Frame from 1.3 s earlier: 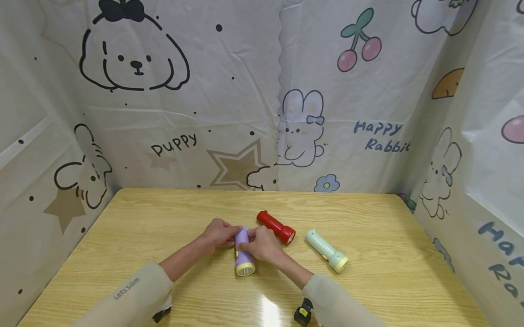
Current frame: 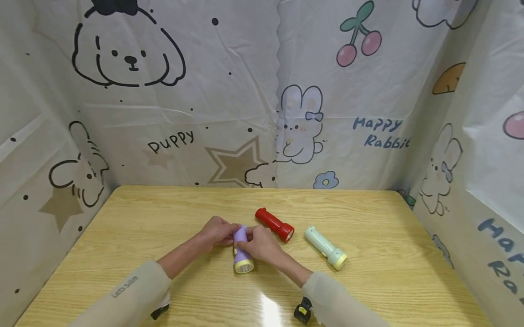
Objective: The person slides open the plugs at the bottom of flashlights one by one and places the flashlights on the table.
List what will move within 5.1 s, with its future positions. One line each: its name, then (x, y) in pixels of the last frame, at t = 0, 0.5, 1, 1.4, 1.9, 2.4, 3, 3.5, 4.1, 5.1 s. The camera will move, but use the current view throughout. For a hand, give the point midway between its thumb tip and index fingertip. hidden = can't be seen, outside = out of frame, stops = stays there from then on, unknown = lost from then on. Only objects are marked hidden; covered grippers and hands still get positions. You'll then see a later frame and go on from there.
right hand: (235, 240) (235, 240) (239, 227) (245, 222) (251, 217) (256, 212) (261, 213) (262, 218) stops

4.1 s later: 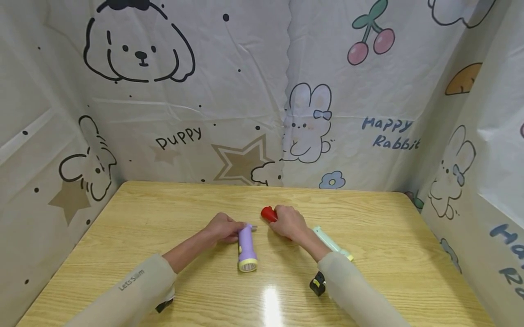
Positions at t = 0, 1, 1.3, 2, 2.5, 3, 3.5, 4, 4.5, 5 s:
left hand: (238, 226) (238, 226) (239, 225) (240, 226) (240, 227) (240, 226) (237, 220) (235, 206) (237, 203) (242, 199)
right hand: (269, 219) (269, 218) (267, 216) (265, 213) (263, 210) (265, 210) (265, 209) stops

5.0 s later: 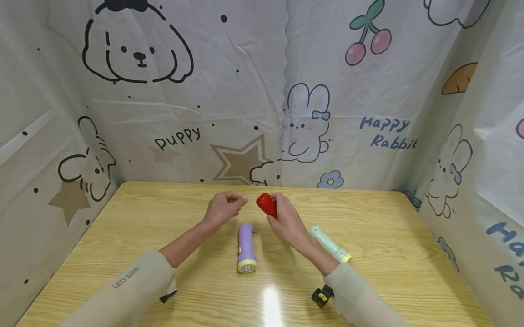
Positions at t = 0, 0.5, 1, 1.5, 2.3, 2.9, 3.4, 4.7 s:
left hand: (241, 199) (244, 198) (247, 197) (251, 195) stops

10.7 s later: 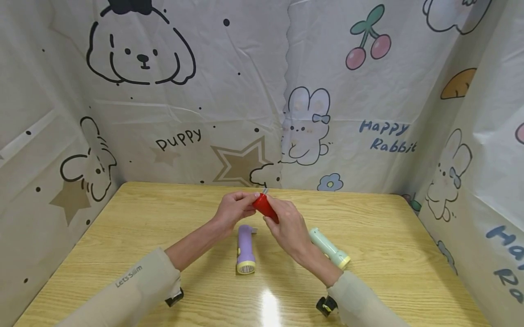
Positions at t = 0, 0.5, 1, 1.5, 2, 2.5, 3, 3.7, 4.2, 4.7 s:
red flashlight: (273, 213) (274, 213) (273, 214) (274, 214) (275, 216) (274, 222) (274, 226) (274, 230) (275, 233) (276, 235)
left hand: (253, 196) (253, 196) (253, 197) (254, 197) (256, 198) (257, 203) (258, 205) (259, 209) (260, 210) (262, 212)
right hand: (259, 205) (260, 206) (260, 206) (260, 206) (260, 207) (261, 213) (261, 218) (262, 221) (264, 223) (265, 225)

